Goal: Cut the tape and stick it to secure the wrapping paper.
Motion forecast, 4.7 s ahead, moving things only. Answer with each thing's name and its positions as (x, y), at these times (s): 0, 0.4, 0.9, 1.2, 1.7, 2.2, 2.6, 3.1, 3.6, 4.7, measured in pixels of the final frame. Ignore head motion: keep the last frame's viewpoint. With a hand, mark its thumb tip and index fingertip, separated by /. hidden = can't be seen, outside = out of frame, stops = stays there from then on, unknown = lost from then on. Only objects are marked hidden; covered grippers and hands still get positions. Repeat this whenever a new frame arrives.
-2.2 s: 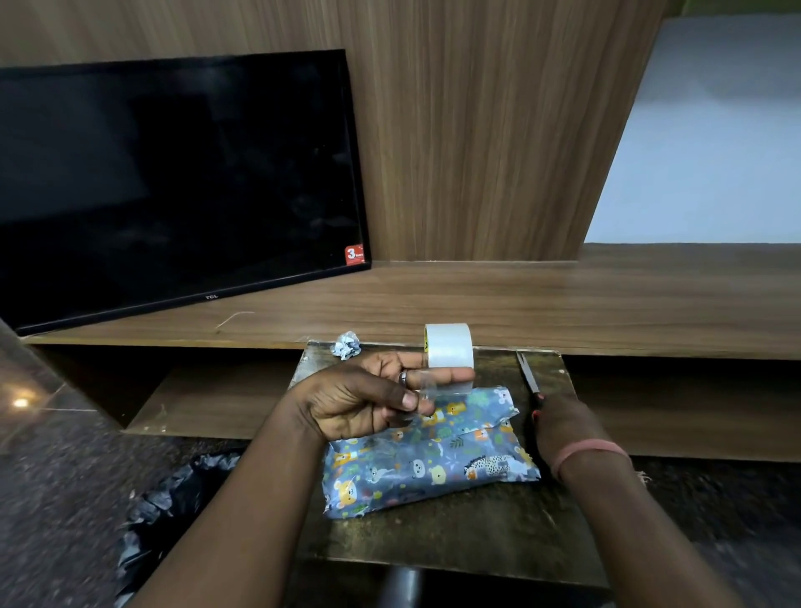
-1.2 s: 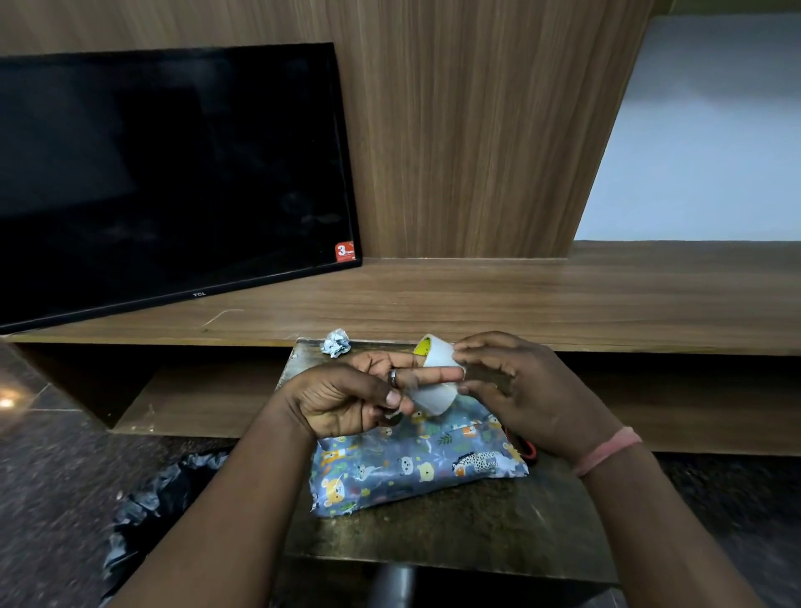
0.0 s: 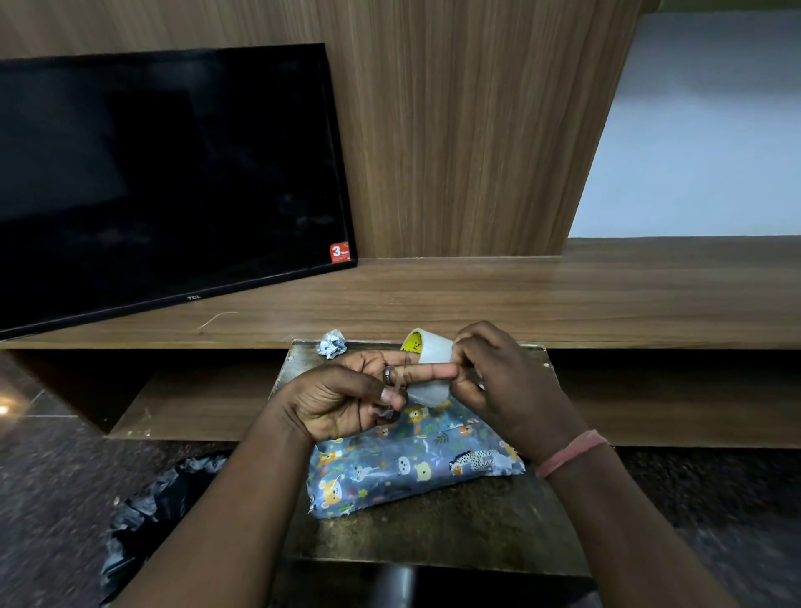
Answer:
tape roll with yellow core: (428, 365) (433, 364) (435, 358) (437, 357) (530, 350) (510, 365) (522, 371) stops
piece of clear tape: (398, 411) (401, 408) (403, 402) (404, 401) (433, 370) (427, 362) (429, 359) (445, 362) (448, 402) (501, 404)
left hand: (407, 400)/(447, 369) (402, 401)/(444, 364) (402, 399)/(441, 364) (404, 396)/(442, 360) (423, 387)/(443, 356) (423, 370)/(434, 350) (425, 354)/(431, 344) (437, 345)/(441, 328) (416, 382)/(430, 342) (466, 449)/(443, 385)
right hand: (455, 376)/(461, 370) (458, 356)/(464, 355) (471, 335)/(463, 336) (458, 365)/(468, 322) (552, 364)/(539, 332) (528, 382)/(507, 354) (430, 358)/(443, 369) (457, 373)/(461, 375) (468, 415)/(471, 417) (500, 382)/(505, 401)

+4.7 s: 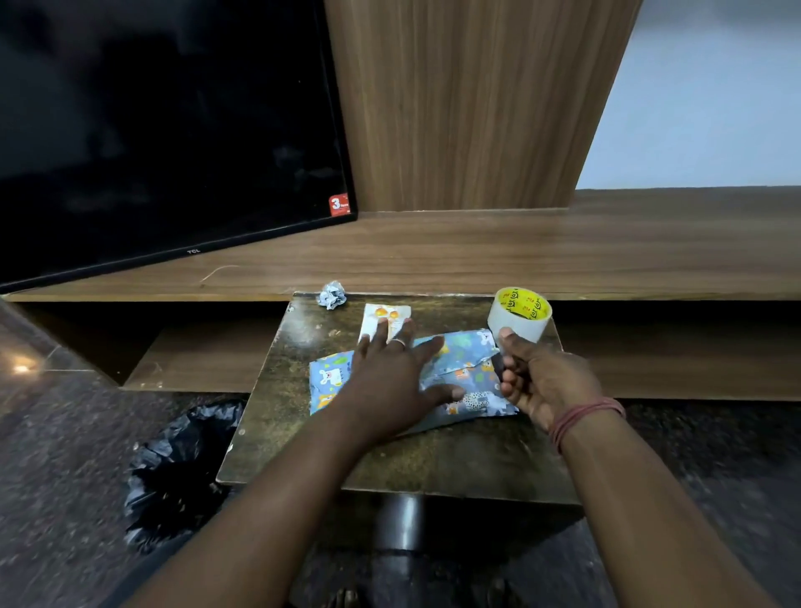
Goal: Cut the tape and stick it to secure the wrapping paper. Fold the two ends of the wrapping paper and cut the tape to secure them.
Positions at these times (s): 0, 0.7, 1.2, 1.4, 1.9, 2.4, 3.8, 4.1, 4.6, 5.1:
blue animal-print wrapped package: (411, 384) (408, 384) (404, 385) (404, 385) (403, 387) (405, 389) (408, 387) (396, 397) (404, 352) (413, 267)
piece of clear tape: (497, 347) (459, 363) (450, 360) (449, 358) (447, 362) hidden hidden hidden hidden hidden
left hand: (461, 390)/(440, 331) (445, 370)/(465, 358) (452, 342)/(456, 349) (450, 348)/(452, 354) (441, 350)/(444, 352) (438, 350)/(443, 353) (396, 362)/(385, 345) (397, 364)/(379, 356) (394, 320)/(383, 292) (392, 289)/(360, 234)
right hand: (497, 327)/(501, 344) (463, 351)/(464, 363) (460, 358)/(470, 372) (458, 363)/(472, 377) (454, 360)/(469, 377) (457, 372)/(492, 379) (456, 380)/(506, 361) (440, 377)/(532, 385) (444, 339)/(450, 301) (467, 293)/(477, 246)

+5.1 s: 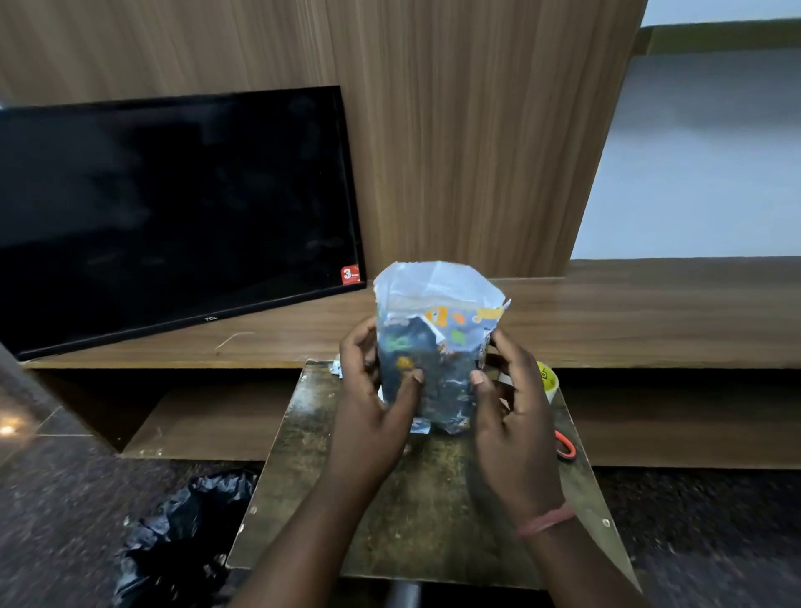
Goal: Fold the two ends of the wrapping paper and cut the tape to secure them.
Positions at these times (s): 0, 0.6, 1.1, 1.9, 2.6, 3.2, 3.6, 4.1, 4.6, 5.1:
blue animal-print wrapped package: (434, 355) (445, 353) (442, 351) (444, 353) (441, 372) (449, 379) (443, 379) (444, 395) (454, 392) (455, 390)
left hand: (411, 369)/(383, 320) (412, 374)/(403, 334) (408, 365)/(408, 335) (420, 364)/(420, 348) (423, 363)/(411, 360) (424, 364)/(423, 331) (423, 362)/(417, 330) (430, 362)/(423, 334) (422, 360)/(433, 363) (426, 354)/(448, 377)
right hand: (481, 374)/(489, 330) (488, 373)/(488, 343) (481, 379)/(473, 353) (486, 364)/(476, 339) (476, 363)/(487, 328) (481, 362)/(481, 328) (469, 369)/(468, 336) (467, 367)/(458, 351) (482, 347)/(477, 340) (481, 348)/(478, 341)

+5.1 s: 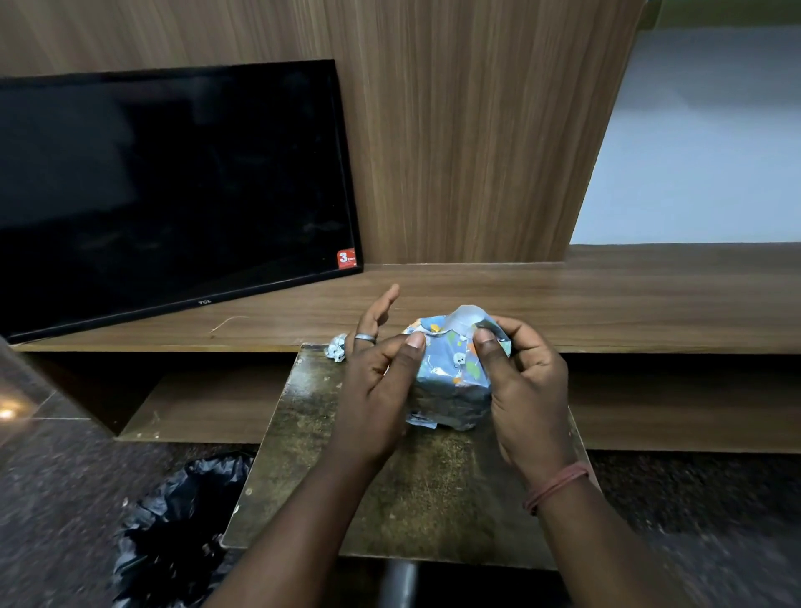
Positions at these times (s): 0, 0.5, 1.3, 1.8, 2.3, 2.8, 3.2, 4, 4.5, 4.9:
blue animal-print wrapped package: (451, 372) (454, 369) (430, 378) (438, 381) (434, 386) (430, 386) (426, 381) (424, 382) (435, 384) (428, 378)
left hand: (421, 336)/(444, 359) (414, 333)/(432, 311) (413, 327)/(415, 322) (439, 351)/(405, 306) (427, 350)/(420, 330) (423, 332)/(418, 332) (379, 303)/(400, 301) (404, 313)/(411, 331) (431, 360)/(428, 333) (417, 340)/(418, 308)
right hand: (478, 330)/(474, 323) (482, 326)/(477, 320) (461, 334)/(457, 328) (466, 334)/(461, 327) (457, 338)/(453, 329) (453, 340)/(449, 333) (457, 338)/(454, 330) (454, 334)/(453, 329) (461, 335)/(460, 326) (454, 340)/(447, 323)

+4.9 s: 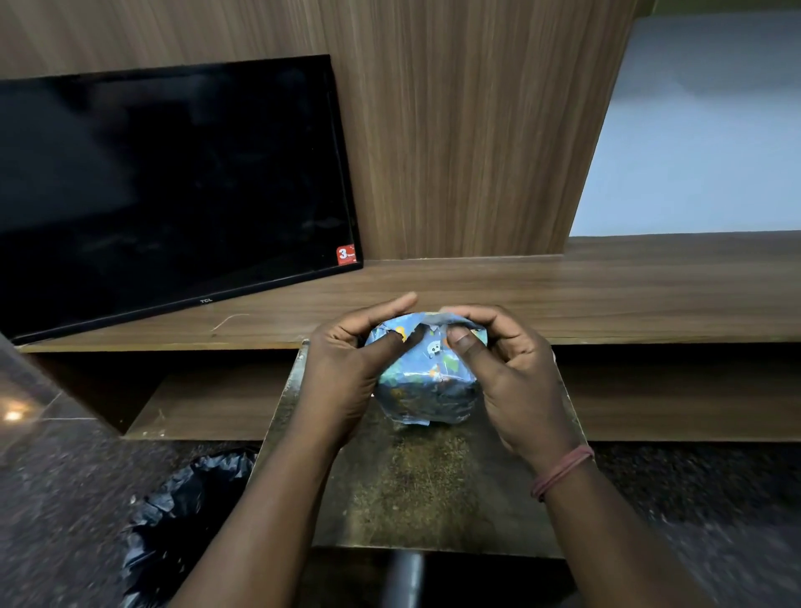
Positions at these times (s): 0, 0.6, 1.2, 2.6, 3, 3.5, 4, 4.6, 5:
blue animal-print wrapped package: (427, 370) (428, 368) (432, 364) (416, 364) (428, 374) (440, 376) (424, 379) (430, 390) (434, 392)
left hand: (415, 333)/(416, 300) (392, 339)/(428, 341) (407, 340)/(419, 306) (440, 400)/(377, 273) (438, 424)/(422, 289) (457, 421)/(434, 317) (398, 377)/(404, 309) (396, 384)/(410, 282) (401, 374)/(421, 325)
right hand: (453, 331)/(445, 314) (471, 353)/(449, 344) (453, 345)/(444, 338) (457, 324)/(476, 294) (459, 339)/(458, 304) (484, 307)/(490, 329) (508, 320)/(491, 280) (492, 347)/(458, 336) (501, 329)/(477, 329)

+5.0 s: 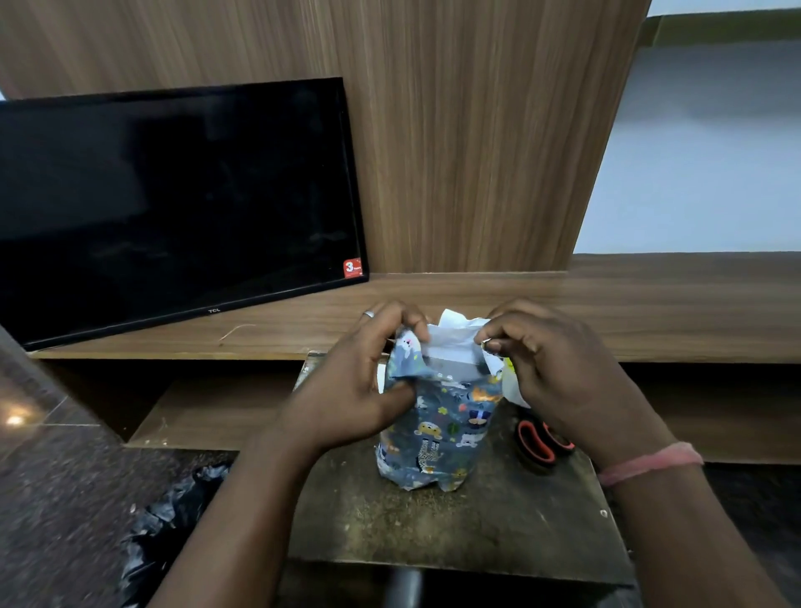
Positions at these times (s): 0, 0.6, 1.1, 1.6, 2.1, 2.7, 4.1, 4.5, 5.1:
blue animal-print wrapped package: (439, 407) (438, 406) (445, 412) (443, 401) (450, 385) (452, 378) (440, 363) (443, 372) (445, 367)
left hand: (407, 389)/(428, 342) (422, 396)/(390, 316) (445, 396)/(427, 320) (450, 381)/(423, 299) (453, 377)/(421, 296) (403, 367)/(426, 322) (405, 371)/(427, 322) (418, 369)/(435, 329) (420, 378)/(438, 328)
right hand: (505, 347)/(482, 346) (504, 342)/(492, 344) (481, 372)/(478, 306) (474, 358)/(475, 349) (457, 362)/(441, 342) (463, 346)/(451, 330) (445, 345)/(447, 338) (454, 357)/(441, 336) (468, 362)/(450, 333)

